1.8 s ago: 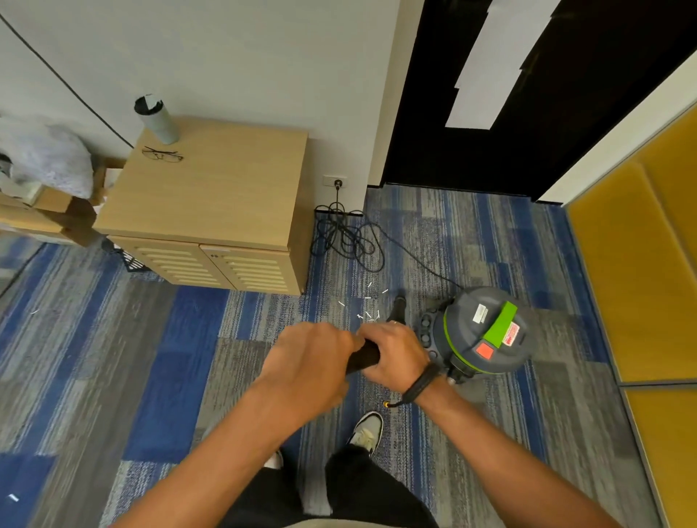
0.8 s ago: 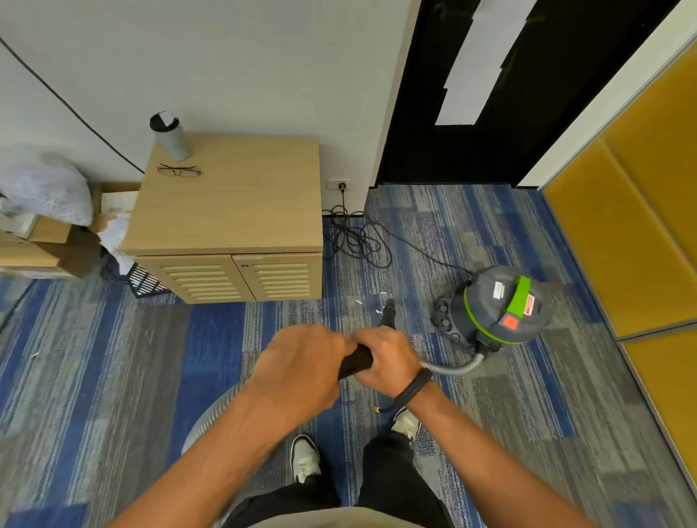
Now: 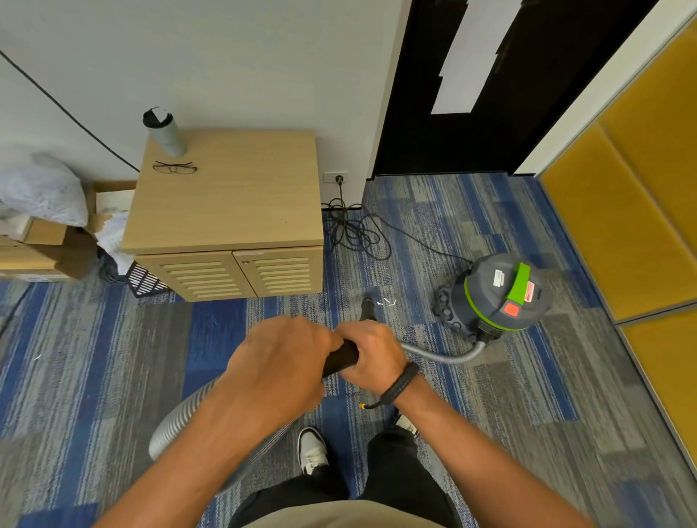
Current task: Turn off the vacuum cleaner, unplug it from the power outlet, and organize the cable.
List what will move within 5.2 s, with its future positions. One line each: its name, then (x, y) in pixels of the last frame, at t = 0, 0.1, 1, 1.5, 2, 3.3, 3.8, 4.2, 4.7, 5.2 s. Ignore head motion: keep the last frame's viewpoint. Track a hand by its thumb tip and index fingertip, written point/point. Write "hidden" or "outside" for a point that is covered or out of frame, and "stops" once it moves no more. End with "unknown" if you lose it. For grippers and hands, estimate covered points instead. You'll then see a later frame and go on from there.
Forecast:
black vacuum wand with grey hose: (354, 348) (362, 352) (372, 341) (501, 261) (598, 221) (498, 308) (493, 308) (505, 302) (540, 308) (498, 343)
left hand: (321, 360)/(344, 336) (330, 364)/(353, 341) (330, 363)/(379, 333) unknown
right hand: (335, 347)/(341, 349) (345, 350)/(350, 352) (338, 344)/(352, 336) (383, 271)/(405, 248) (496, 232)/(503, 231) (481, 313)/(511, 303) (484, 318)/(510, 306) (495, 317)/(503, 310) (531, 326)/(539, 317) (495, 359)/(496, 353)

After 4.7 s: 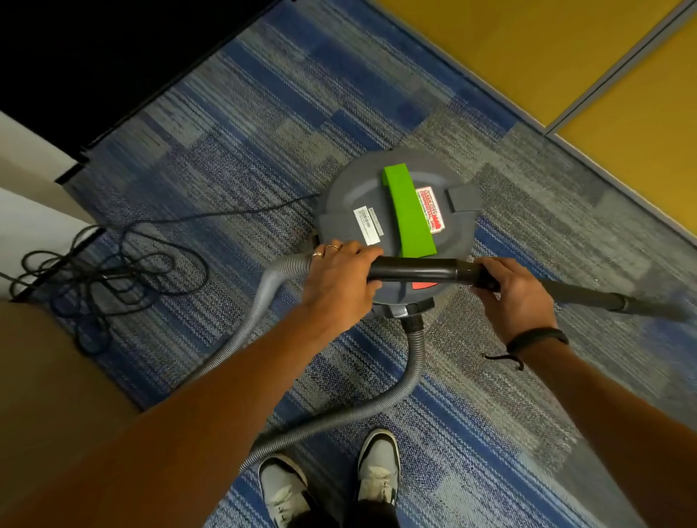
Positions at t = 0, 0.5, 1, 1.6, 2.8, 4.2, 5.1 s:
black vacuum wand with grey hose: (477, 274) (442, 353) (433, 363) (446, 392) stops
black power cord with plug: (109, 278) (109, 278) (109, 278) (109, 278) (109, 278) (88, 294) (147, 282)
left hand: (382, 279)/(382, 247) (370, 347)/(374, 311) (368, 359)/(370, 316) (304, 354)/(290, 313) outside outside (97, 298)/(65, 325)
right hand: (474, 292)/(476, 264) (449, 358)/(444, 344) (425, 372)/(433, 350) (323, 359)/(344, 359) outside outside (133, 268)/(176, 237)

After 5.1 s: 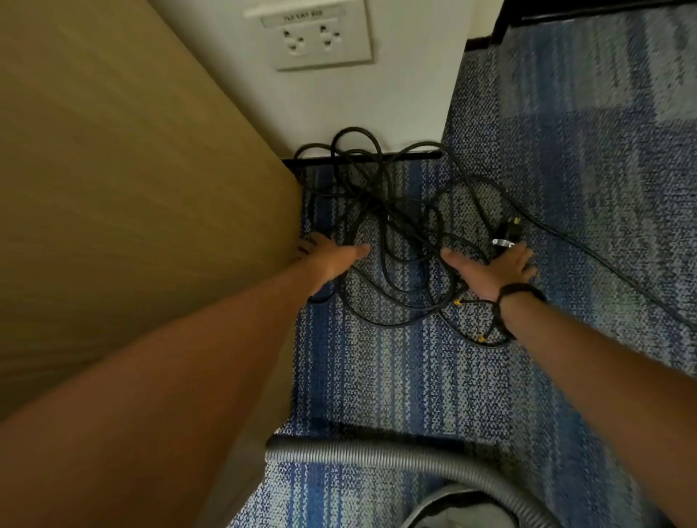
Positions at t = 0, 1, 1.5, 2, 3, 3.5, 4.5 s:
black power cord with plug: (397, 234) (592, 331) outside hidden hidden outside outside
left hand: (370, 243)/(309, 234) outside/(619, 506) unknown
right hand: (445, 250)/(522, 246) (526, 440)/(511, 456) unknown

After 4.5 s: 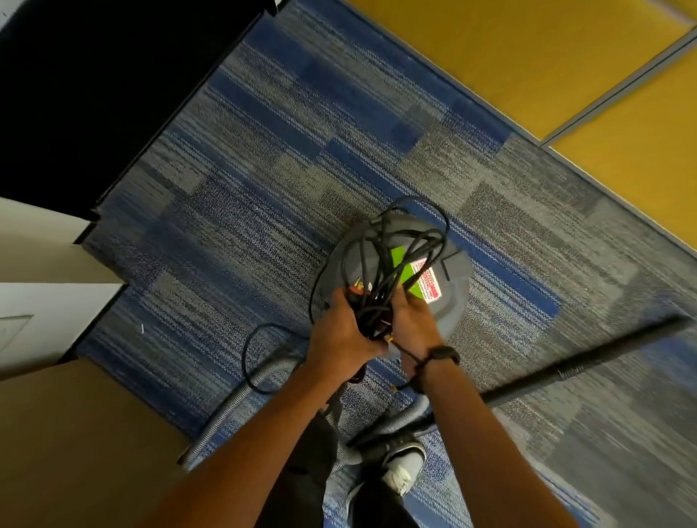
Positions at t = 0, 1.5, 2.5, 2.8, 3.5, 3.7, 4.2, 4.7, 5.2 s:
black power cord with plug: (379, 283) (372, 272) (371, 261) (372, 262) (368, 258) (368, 255) (377, 252) (375, 260) (373, 273)
left hand: (389, 345)/(361, 299) (375, 296)/(358, 280) (379, 288)/(362, 271) (380, 286)/(365, 292) (386, 283)/(363, 288) (396, 281)/(377, 281) (395, 284)/(386, 280) (383, 290)/(372, 287) (378, 324)/(345, 302)
right hand: (395, 281)/(377, 296) (408, 300)/(421, 273) (393, 288)/(397, 290) (397, 285)/(397, 278) (394, 275)/(399, 279) (396, 272)/(402, 273) (390, 276)/(411, 277) (394, 288)/(429, 270) (399, 344)/(421, 308)

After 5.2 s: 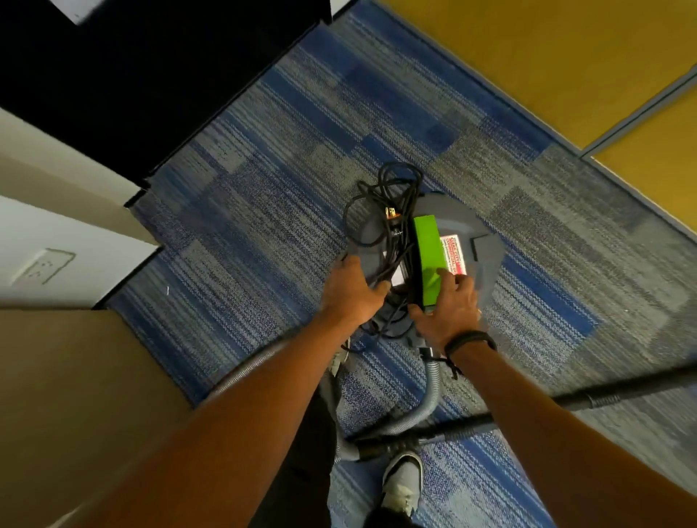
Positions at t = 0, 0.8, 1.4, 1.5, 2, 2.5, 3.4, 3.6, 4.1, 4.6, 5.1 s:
grey vacuum cleaner canister with green handle: (427, 259) (427, 259) (427, 259) (427, 259) (427, 259) (427, 259) (427, 259) (426, 272) (478, 264) (584, 301) outside
black vacuum wand with grey hose: (470, 426) (470, 426) (444, 430) (450, 445) (521, 408) (487, 245) (557, 214) (542, 223) (585, 248) outside outside
black power cord with plug: (394, 234) (394, 234) (394, 234) (394, 234) (394, 234) (394, 234) (394, 234) (374, 239) (450, 219) (583, 237) outside
left hand: (391, 282)/(359, 261) (335, 508)/(325, 499) (326, 478)/(318, 448) (323, 476)/(309, 437) (343, 418)/(319, 389) (377, 207)/(361, 204) (474, 245)/(377, 230) (468, 280)/(387, 238) (524, 253)/(481, 196) (663, 290)/(634, 229) outside
right hand: (411, 307)/(438, 274) (378, 492)/(381, 487) (350, 474)/(353, 454) (350, 492)/(357, 479) (425, 473)/(443, 432) (467, 241)/(477, 199) (570, 215)/(572, 198) (566, 217)/(570, 191) (645, 227)/(643, 193) outside outside

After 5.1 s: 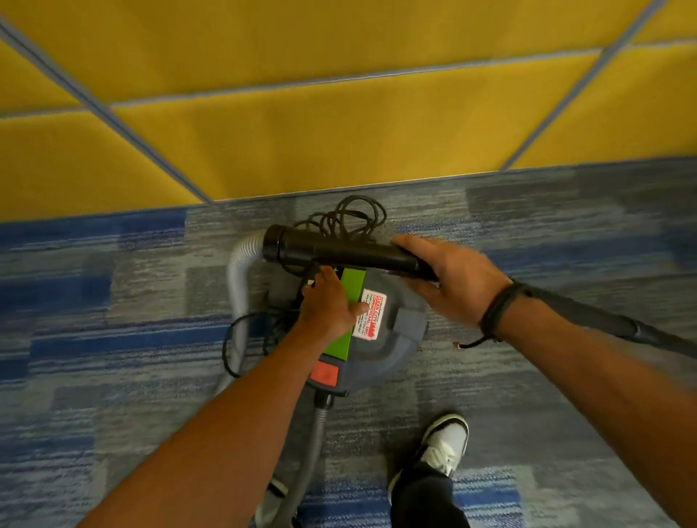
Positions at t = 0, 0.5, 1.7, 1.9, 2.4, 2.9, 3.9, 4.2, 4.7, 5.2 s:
grey vacuum cleaner canister with green handle: (354, 321) (472, 284) (689, 221) outside outside outside outside stops
black vacuum wand with grey hose: (436, 272) outside outside outside outside outside outside hidden hidden hidden
black power cord with plug: (310, 272) (440, 225) (674, 154) (689, 154) outside outside outside stops
left hand: (368, 304)/(323, 262) (504, 262)/(456, 219) outside/(680, 156) outside/(693, 155) outside outside unknown
right hand: (403, 278)/(391, 239) (646, 154)/(657, 102) outside outside outside outside outside outside outside outside

